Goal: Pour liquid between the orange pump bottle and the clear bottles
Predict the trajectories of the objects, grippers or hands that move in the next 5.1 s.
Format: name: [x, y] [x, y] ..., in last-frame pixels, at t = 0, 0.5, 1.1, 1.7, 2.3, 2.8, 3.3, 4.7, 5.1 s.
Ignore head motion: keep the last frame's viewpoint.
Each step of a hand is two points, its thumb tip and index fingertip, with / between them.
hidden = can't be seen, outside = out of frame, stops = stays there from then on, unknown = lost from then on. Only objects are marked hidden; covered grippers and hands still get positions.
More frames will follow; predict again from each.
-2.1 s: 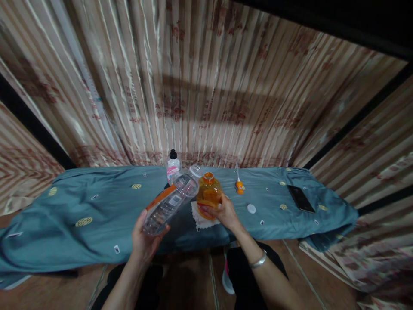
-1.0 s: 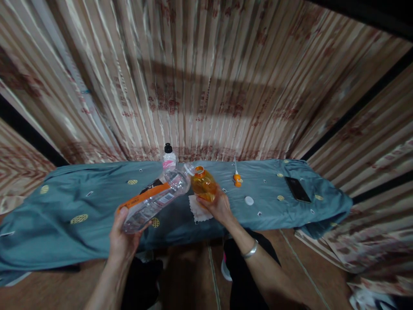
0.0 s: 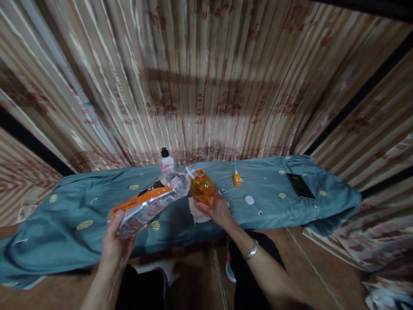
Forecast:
large clear bottle with orange label: [152, 203] [148, 204] [147, 204] [145, 203] [142, 203] stops
left hand: [131, 211]/[126, 206] [128, 220]/[123, 208] [137, 224]/[121, 202] [135, 222]/[125, 206] [132, 221]/[121, 199] [131, 219]/[124, 206] [132, 219]/[123, 206] [135, 216]/[125, 203] [137, 216]/[125, 200]

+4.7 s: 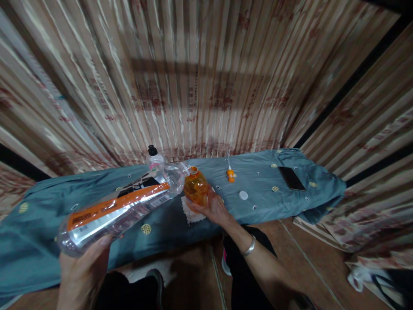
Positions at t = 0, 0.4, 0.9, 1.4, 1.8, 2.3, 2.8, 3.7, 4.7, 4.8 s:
left hand: [116, 225]/[104, 212] [118, 225]/[104, 207] [117, 225]/[103, 209] [118, 225]/[101, 204] [119, 227]/[101, 206] [119, 227]/[100, 205] [119, 227]/[99, 203] [121, 226]/[99, 204] [121, 227]/[99, 208] [122, 227]/[100, 208]

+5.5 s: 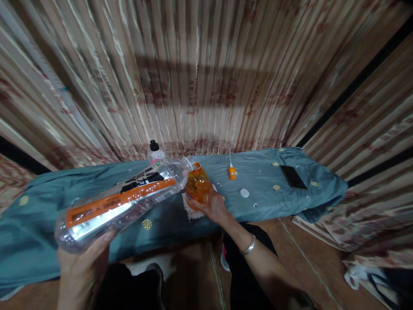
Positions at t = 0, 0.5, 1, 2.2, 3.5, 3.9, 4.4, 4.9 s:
left hand: [121, 221]/[102, 208] [119, 223]/[101, 213] [120, 223]/[101, 214] [120, 223]/[102, 212] [122, 223]/[102, 204] [122, 223]/[98, 203] [124, 224]/[99, 203] [125, 225]/[93, 198]

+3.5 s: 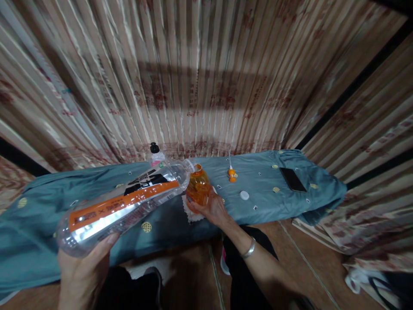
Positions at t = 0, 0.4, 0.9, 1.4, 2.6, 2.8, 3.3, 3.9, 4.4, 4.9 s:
left hand: [123, 225]/[102, 206] [123, 225]/[98, 205] [124, 227]/[99, 205] [125, 227]/[94, 200] [127, 227]/[98, 205] [126, 227]/[102, 207] [125, 227]/[99, 204] [126, 228]/[100, 203] [127, 227]/[96, 203] [125, 229]/[94, 204]

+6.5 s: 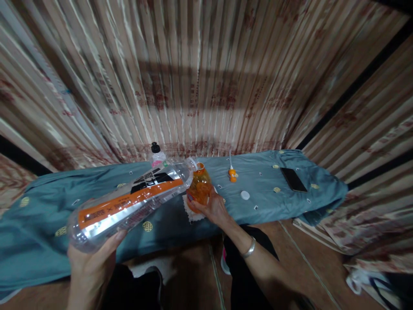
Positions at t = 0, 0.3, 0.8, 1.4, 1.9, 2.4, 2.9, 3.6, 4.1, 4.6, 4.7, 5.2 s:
large clear bottle with orange label: [130, 204] [136, 204] [145, 200] [141, 198] [135, 203] [138, 204] [133, 207] [129, 208] [139, 202] [135, 203] stops
left hand: [130, 225]/[100, 200] [133, 224]/[110, 201] [138, 222]/[127, 205] [130, 220]/[122, 210] [121, 226]/[112, 214] [125, 227]/[113, 220] [121, 229]/[109, 224] [119, 228]/[102, 207] [130, 223]/[115, 204] [132, 223]/[118, 207] [132, 224]/[117, 207] [131, 225]/[114, 203]

